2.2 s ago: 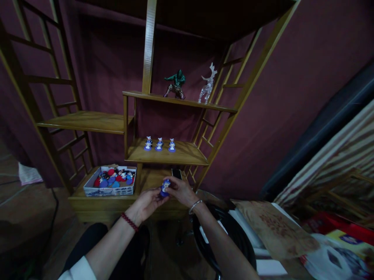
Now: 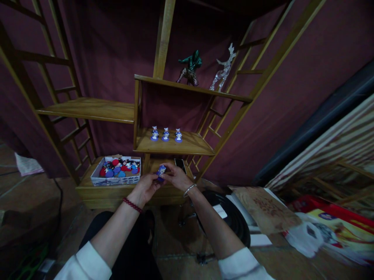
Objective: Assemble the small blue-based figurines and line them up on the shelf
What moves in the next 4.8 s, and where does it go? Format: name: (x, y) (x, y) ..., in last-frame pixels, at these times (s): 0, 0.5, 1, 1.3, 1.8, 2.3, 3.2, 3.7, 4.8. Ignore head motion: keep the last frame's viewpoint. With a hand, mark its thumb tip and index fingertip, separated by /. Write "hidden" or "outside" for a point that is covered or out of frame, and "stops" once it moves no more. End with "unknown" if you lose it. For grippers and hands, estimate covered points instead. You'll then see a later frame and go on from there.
small white figurine with dark blue base: (161, 173) (173, 163) (188, 154) (192, 145) (190, 141) (190, 139) stops
left hand: (160, 177)/(160, 172) (170, 170)/(171, 164) (187, 160)/(189, 156) (190, 153)/(192, 149) (189, 151)/(190, 151) (190, 148)/(189, 148) (190, 147)/(189, 147) (189, 147)/(188, 148) (180, 147)/(181, 144)
right hand: (161, 176)/(159, 167) (172, 165)/(172, 159) (187, 154)/(188, 150) (190, 146)/(192, 142) (189, 142)/(190, 138) (189, 140)/(189, 136) (189, 140)/(189, 135) (190, 139)/(194, 131) (180, 142)/(181, 138)

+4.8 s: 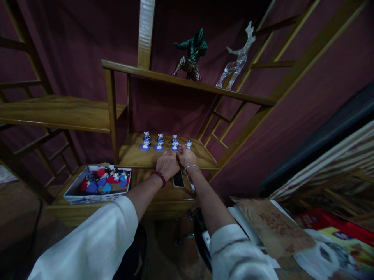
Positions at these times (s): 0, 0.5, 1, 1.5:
left hand: (175, 160)/(177, 156) (174, 159)/(176, 157) (174, 160)/(176, 157) (170, 180)/(174, 166)
right hand: (176, 152)/(177, 146) (176, 152)/(177, 146) (177, 152)/(178, 146) (178, 165)/(175, 160)

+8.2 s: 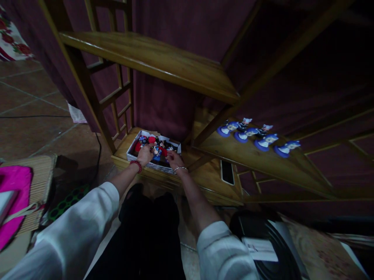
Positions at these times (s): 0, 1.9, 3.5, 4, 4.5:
left hand: (154, 151)/(156, 145) (167, 158)/(166, 155) (153, 152)/(154, 146) (156, 154)/(159, 154) (156, 156)/(158, 153)
right hand: (167, 156)/(165, 152) (174, 151)/(175, 149) unknown

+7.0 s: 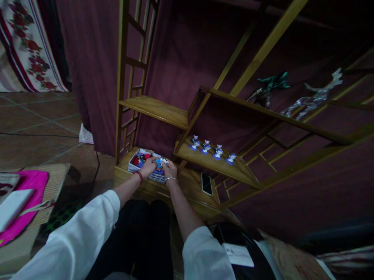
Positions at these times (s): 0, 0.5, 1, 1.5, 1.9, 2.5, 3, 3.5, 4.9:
small black-and-white figurine with light blue base: (161, 162) (165, 167) (171, 176) (172, 189) (176, 193) (175, 186) (173, 182) (171, 181) (174, 188)
left hand: (158, 164)/(161, 159) (162, 172)/(165, 164) (168, 184)/(169, 174) (168, 199)/(168, 183) (172, 202)/(171, 189) (172, 194)/(171, 192) (169, 185)/(169, 178) (166, 186)/(168, 176) (170, 192)/(171, 187)
right hand: (163, 162)/(163, 159) (167, 166)/(169, 163) (174, 174)/(175, 168) (176, 188)/(178, 178) (179, 192)/(180, 184) (177, 181)/(177, 177) (176, 180)/(177, 177) (173, 180)/(174, 176) (176, 190)/(178, 181)

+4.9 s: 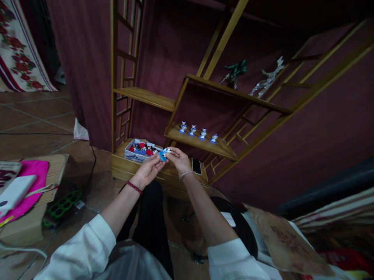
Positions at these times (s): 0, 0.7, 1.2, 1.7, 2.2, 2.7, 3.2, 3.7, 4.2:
small black-and-white figurine with light blue base: (164, 154) (173, 161) (172, 162) (168, 159) (168, 158) (171, 158) (174, 161) (174, 166) (174, 168)
left hand: (161, 157)/(162, 154) (169, 164)/(172, 160) (171, 166)/(173, 161) (168, 164)/(170, 158) (167, 164)/(169, 158) (169, 164)/(172, 157) (173, 166)/(175, 161) (174, 172)/(176, 166) (174, 175)/(176, 168)
right hand: (165, 154)/(167, 149) (172, 163)/(171, 157) (173, 163)/(170, 158) (170, 160)/(167, 156) (170, 160)/(168, 155) (172, 159)/(169, 154) (174, 162)/(171, 158) (173, 167)/(171, 164) (173, 169)/(171, 165)

